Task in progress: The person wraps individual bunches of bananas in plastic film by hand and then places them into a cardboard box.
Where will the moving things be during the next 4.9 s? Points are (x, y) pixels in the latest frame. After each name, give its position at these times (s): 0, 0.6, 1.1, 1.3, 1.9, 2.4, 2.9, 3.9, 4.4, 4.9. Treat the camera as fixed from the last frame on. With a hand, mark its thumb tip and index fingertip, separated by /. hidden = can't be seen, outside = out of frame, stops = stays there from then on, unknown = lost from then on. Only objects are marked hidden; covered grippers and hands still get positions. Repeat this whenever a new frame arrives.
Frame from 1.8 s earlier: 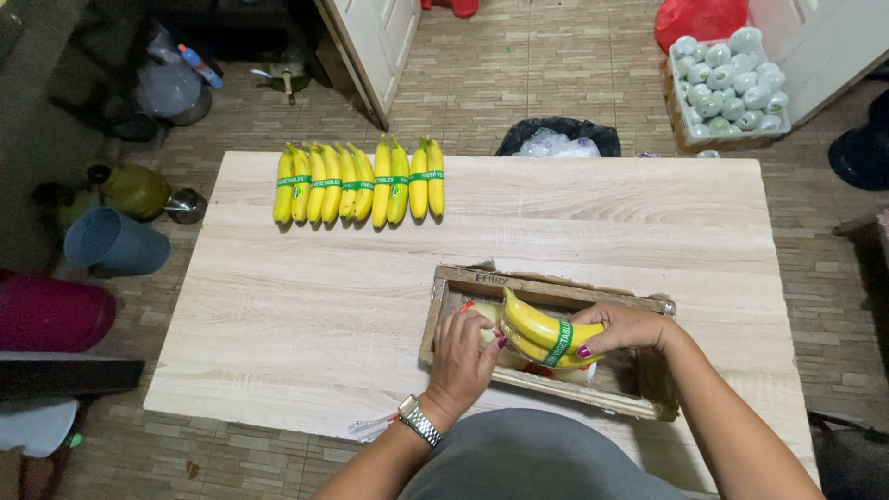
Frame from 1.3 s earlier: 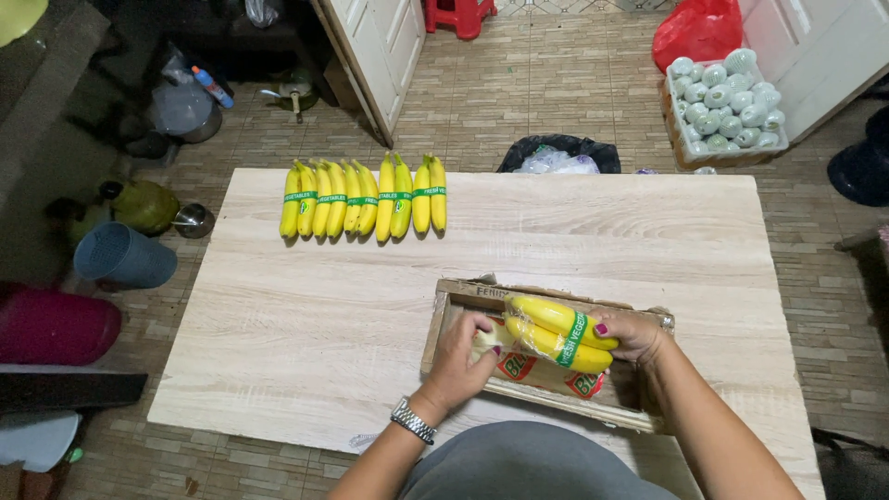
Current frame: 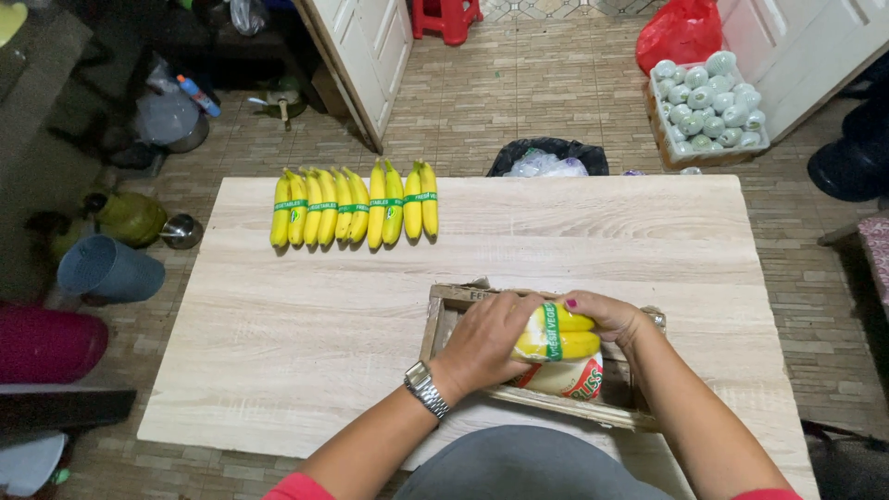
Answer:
banana bunch with green tape band: (553, 333) (508, 348) (476, 358) (466, 358) (465, 346) (471, 341) (476, 376) (471, 409) (468, 415) (464, 409)
clear and red utility knife: (401, 431) (401, 431) (401, 431) (401, 431) (401, 431) (401, 431) (401, 431) (401, 431) (401, 431) (394, 403)
left hand: (529, 359)/(544, 296) (505, 380)/(478, 323) (494, 341)/(457, 361) (479, 340)/(454, 372) (455, 326)/(451, 329) (472, 353)/(456, 319) (455, 341)/(449, 344) (440, 391)/(441, 395) (395, 415)/(402, 388) (396, 418)/(389, 412)
right hand: (566, 305)/(547, 315) (557, 362)/(552, 369) (497, 378)/(495, 327) (481, 369)/(477, 324) (483, 373)/(468, 321) (503, 399)/(494, 315) (520, 412)/(556, 328) (525, 400)/(508, 382) (501, 417)/(501, 383) (497, 416)/(500, 382)

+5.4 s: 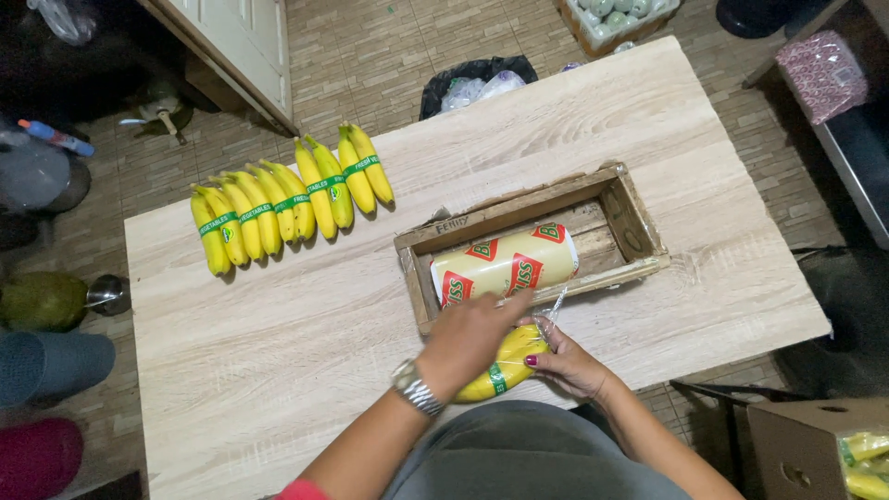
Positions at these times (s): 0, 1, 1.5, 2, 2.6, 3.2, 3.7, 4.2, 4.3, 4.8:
banana bunch with green tape band: (503, 368) (499, 372) (496, 384) (497, 383) (497, 387) (489, 419) (482, 399) (534, 402) (554, 410) (582, 404)
clear and red utility knife: hidden hidden hidden (380, 362) (382, 385) (375, 410) stops
left hand: (502, 319)/(528, 300) (489, 336)/(505, 314) (433, 352)/(471, 325) (379, 373)/(420, 347) (388, 403)/(391, 372) (481, 371)/(515, 358) (521, 422)/(515, 382) (551, 435)/(537, 404) (574, 443)/(554, 415) (608, 423)/(557, 375)
right hand: (526, 361)/(521, 319) (528, 363)/(519, 325) (530, 370)/(515, 338) (530, 364)/(517, 339) (530, 368)/(516, 345) (522, 391)/(509, 362) (502, 381)/(505, 369) (535, 341)/(532, 345) (543, 345)/(542, 349) (574, 378)/(561, 373)

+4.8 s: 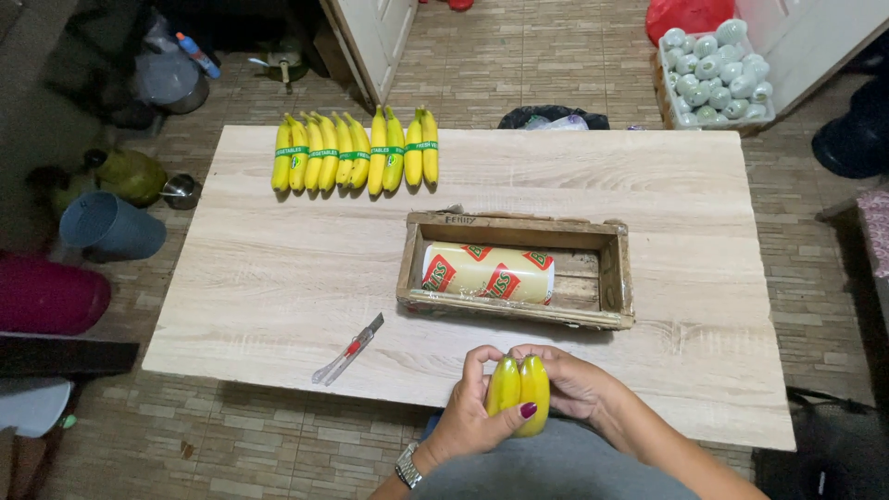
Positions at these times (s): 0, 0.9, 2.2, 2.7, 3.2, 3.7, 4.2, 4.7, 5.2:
banana bunch with green tape band: (518, 393) (509, 345) (479, 326) (495, 349) (572, 395) outside outside outside outside
left hand: (530, 409)/(506, 359) (509, 345)/(494, 348) (480, 298)/(480, 284) (516, 305)/(502, 297) (566, 368)/(568, 313) (644, 441)/(665, 412) (663, 444)/(714, 384) (648, 413)/(724, 386) (643, 408)/(703, 369)
right hand: (521, 371)/(513, 367) (518, 328)/(509, 323) (485, 346)/(489, 318) (498, 364)/(504, 350) (580, 411)/(573, 394) outside outside outside outside

